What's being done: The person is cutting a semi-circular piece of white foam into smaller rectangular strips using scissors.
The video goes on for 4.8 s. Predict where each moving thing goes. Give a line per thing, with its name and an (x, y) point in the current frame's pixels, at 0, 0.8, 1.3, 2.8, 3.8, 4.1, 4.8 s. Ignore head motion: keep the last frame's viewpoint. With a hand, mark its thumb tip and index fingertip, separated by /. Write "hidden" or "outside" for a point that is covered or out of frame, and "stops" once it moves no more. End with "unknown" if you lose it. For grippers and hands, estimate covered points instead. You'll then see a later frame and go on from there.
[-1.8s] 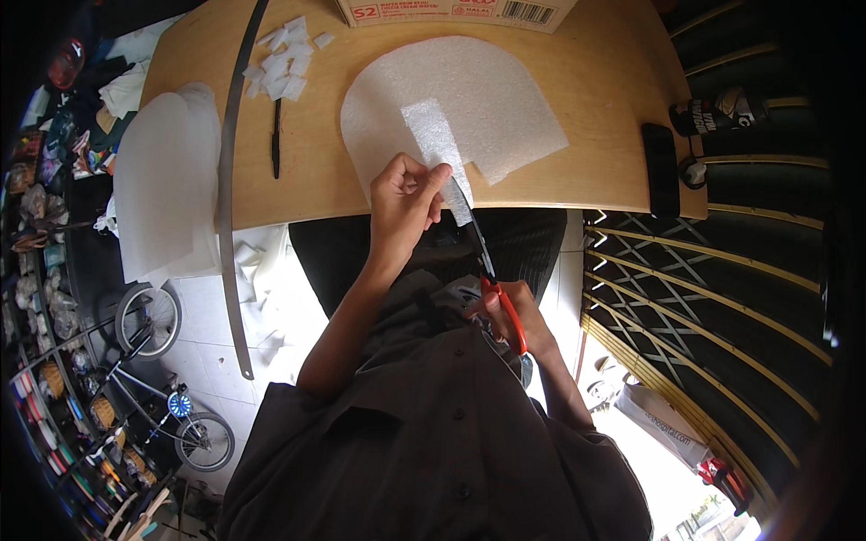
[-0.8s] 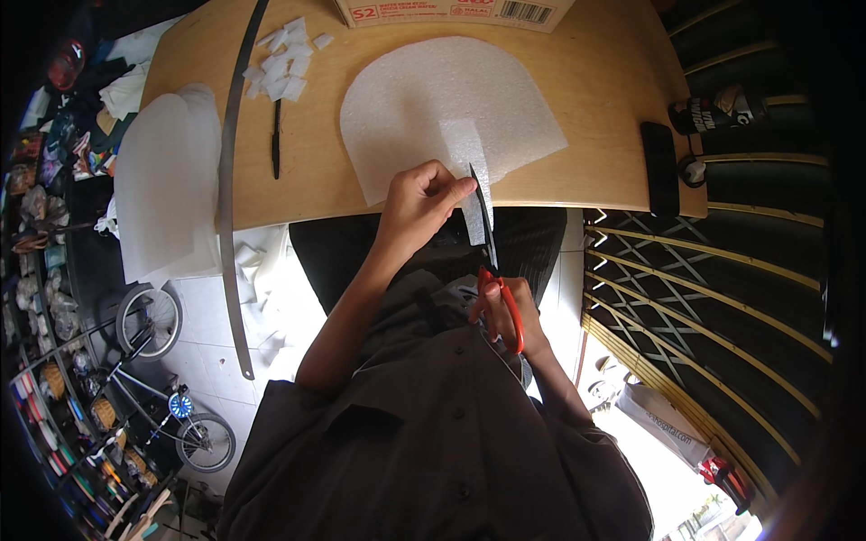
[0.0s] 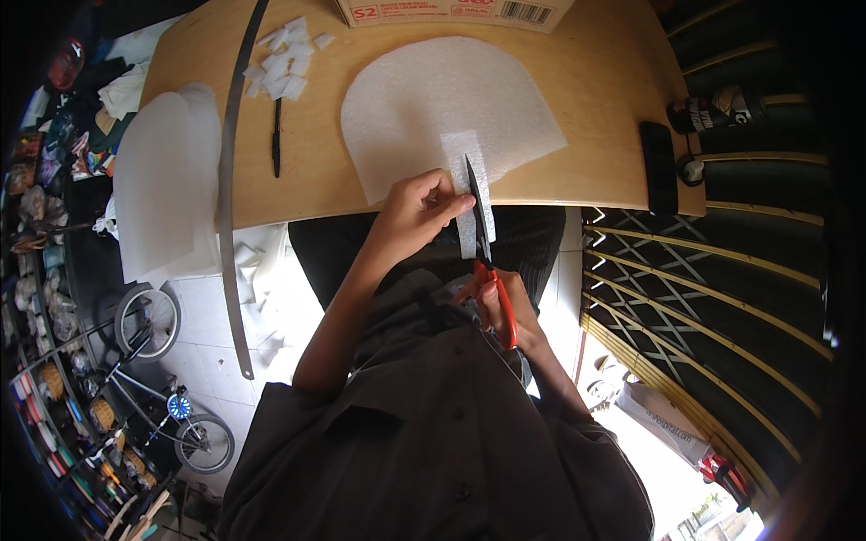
red-handled scissors: (489, 261) (473, 244) (465, 231) (465, 205) (440, 247) (448, 233) (444, 241)
white foam strip: (464, 192) (448, 180) (437, 177) (403, 173) (385, 189) (393, 171) (395, 175)
left hand: (472, 197)/(449, 210) (447, 166)/(437, 183) (439, 161)/(427, 175) (390, 128)/(394, 137) (392, 177)/(384, 176) (394, 174)/(395, 161) (398, 170)/(395, 159)
right hand: (488, 284)/(470, 297) (463, 264)/(465, 289) (461, 261)/(454, 264) (454, 221)/(446, 244) (435, 265)/(438, 278) (438, 242)/(445, 274) (437, 265)/(438, 270)

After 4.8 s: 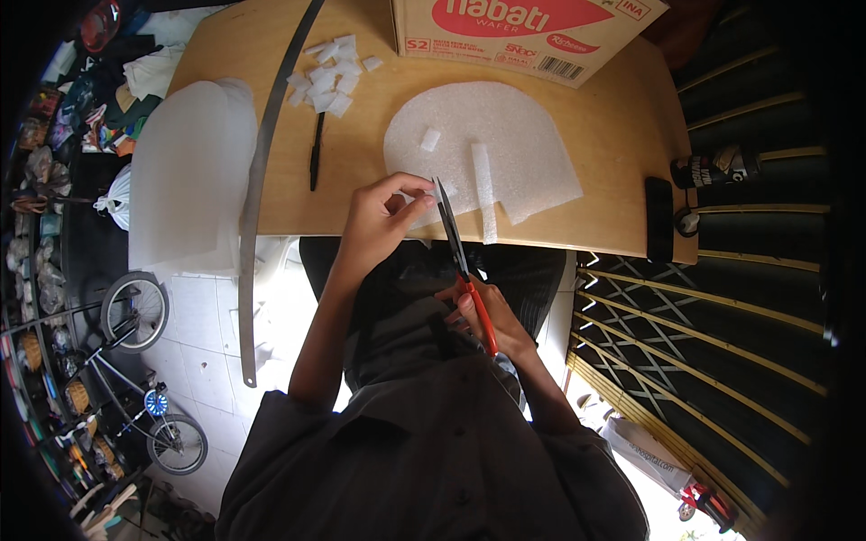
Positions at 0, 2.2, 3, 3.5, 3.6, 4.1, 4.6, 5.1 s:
red-handled scissors: (464, 272) (472, 273) (466, 275) (467, 274) (467, 274) (493, 265) stops
white foam strip: (428, 206) (437, 211) (429, 206) (436, 209) (436, 208) (447, 183) hidden hidden
left hand: (431, 201)/(429, 190) (431, 213)/(431, 203) (427, 201)/(424, 192) (436, 211)/(433, 212) (436, 209)/(433, 211) (448, 187)/(444, 173) (467, 192)/(468, 146) (462, 162)/(465, 150)
right hand: (460, 294)/(452, 299) (465, 278)/(455, 309) (461, 296)/(460, 306) (455, 290)/(461, 314) (455, 289)/(461, 315) (494, 282)/(475, 304) (498, 287)/(485, 310) (490, 283)/(477, 306)

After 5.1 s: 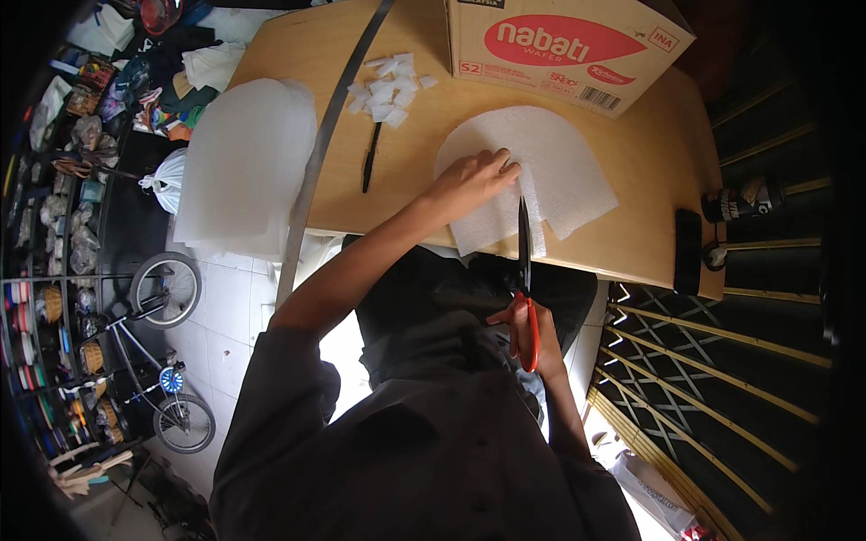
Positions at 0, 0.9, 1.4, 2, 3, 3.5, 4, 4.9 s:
red-handled scissors: (525, 287) (517, 286) (528, 309) (519, 305) (521, 309) (533, 308) (529, 304) (523, 302)
semi-circular white foam sheet: (525, 166) (525, 166) (521, 173) (504, 165) stops
left hand: (506, 183)/(509, 172) (416, 118)/(417, 98) (502, 198)/(511, 181) (500, 247)/(497, 227) (500, 231)/(499, 211) (501, 227)/(496, 212) (505, 240)/(502, 224) (503, 237)/(498, 220)
right hand: (521, 298)/(506, 322) (510, 302)/(502, 321) (522, 327)/(509, 331) (507, 320)/(504, 334) (518, 325)/(499, 339) (531, 321)/(527, 350) (523, 314)/(522, 348) (512, 315)/(509, 337)

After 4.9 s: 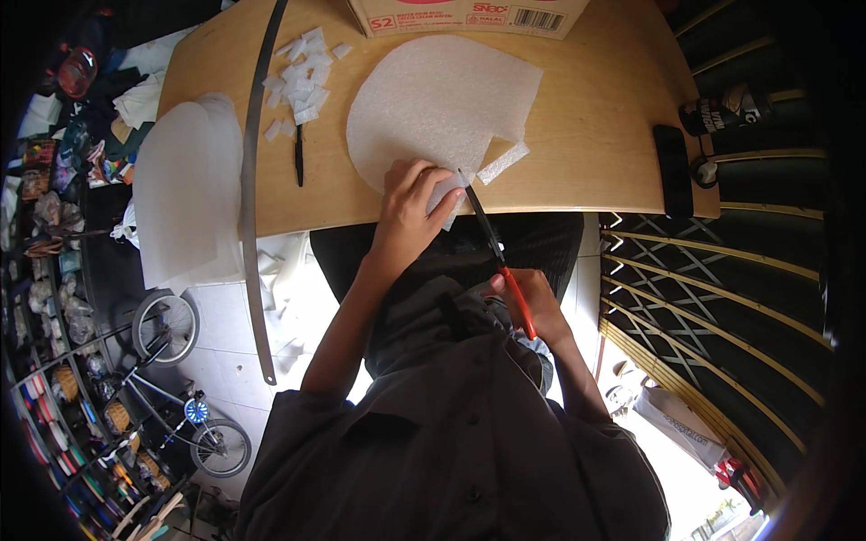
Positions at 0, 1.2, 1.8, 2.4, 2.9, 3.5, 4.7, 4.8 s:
red-handled scissors: (499, 257) (537, 272) (531, 263) (527, 263) (547, 263) (558, 258) (573, 260) (570, 257)
white foam strip: (502, 162) (505, 173) (512, 187) (508, 182) (515, 178) (524, 179) hidden hidden
left hand: (459, 194)/(448, 177) (489, 190)/(485, 176) (496, 201)/(491, 184) (489, 196)/(486, 181) (498, 202)/(500, 171) (518, 172)/(521, 167) (291, 90)/(278, 82) (290, 93)/(279, 74)
right hand: (488, 276)/(494, 296) (538, 289)/(537, 319) (522, 269)/(522, 306) (514, 272)/(513, 302) (546, 279)/(525, 302) (558, 274)/(532, 298) (574, 276)/(545, 306) (571, 272)/(542, 297)

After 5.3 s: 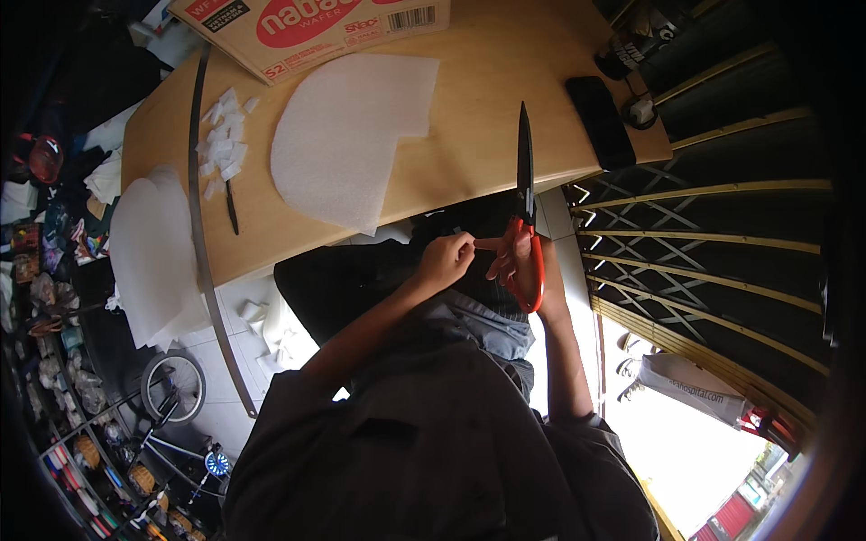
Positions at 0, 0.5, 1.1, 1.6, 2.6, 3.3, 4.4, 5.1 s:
red-handled scissors: (525, 216) (546, 226) (512, 232) (410, 214) (430, 222) (451, 242) (432, 220) (434, 222)
semi-circular white foam sheet: (348, 135) (348, 135) (348, 135) (348, 135) (348, 135) (344, 135) (359, 180) (359, 182)
left hand: (471, 249)/(471, 248) (458, 242)/(464, 232) (444, 256)/(443, 236) (258, 206)/(238, 184) (364, 270)/(362, 258) (381, 222)/(369, 183) (400, 189)/(392, 151) (400, 190)/(394, 156)
right hand: (519, 231)/(489, 249) (538, 238)/(514, 254) (499, 248)/(482, 261) (397, 230)/(400, 257) (414, 244)/(420, 254) (441, 251)/(445, 277) (418, 229)/(431, 261) (418, 230)/(433, 273)

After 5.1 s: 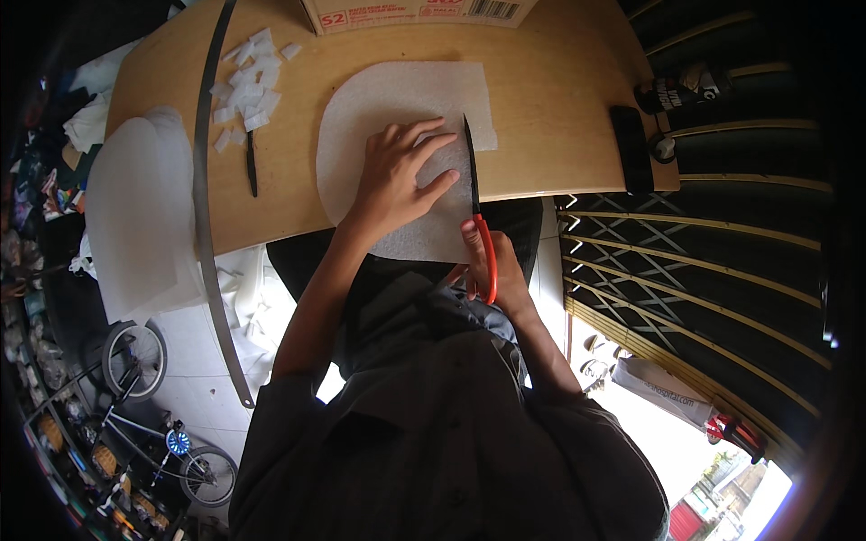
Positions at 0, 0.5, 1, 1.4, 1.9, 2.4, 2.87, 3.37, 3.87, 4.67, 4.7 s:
red-handled scissors: (476, 212) (477, 211) (480, 199) (479, 199) (477, 206) (478, 202) (479, 192) stops
semi-circular white foam sheet: (405, 157) (404, 161) (404, 166) (405, 167) (404, 172) (403, 175) (404, 181) (405, 182) (407, 190) stops
left hand: (452, 175)/(452, 138) (453, 181)/(453, 145) (451, 189)/(455, 159) (445, 192)/(457, 162) (448, 194)/(453, 170) (439, 196)/(448, 186) (446, 202)/(448, 197) (449, 188)/(448, 176) (452, 165)/(451, 132) (450, 177)/(454, 143) (450, 177)/(453, 143)
right hand: (466, 218)/(461, 262) (473, 217)/(468, 266) (477, 198)/(480, 257) (470, 192)/(481, 255) (477, 200)/(475, 271) (478, 198)/(482, 265) (478, 180)/(475, 247) (474, 184)/(479, 249) (475, 186)/(484, 248) (473, 180)/(473, 223) (472, 182)/(473, 221)

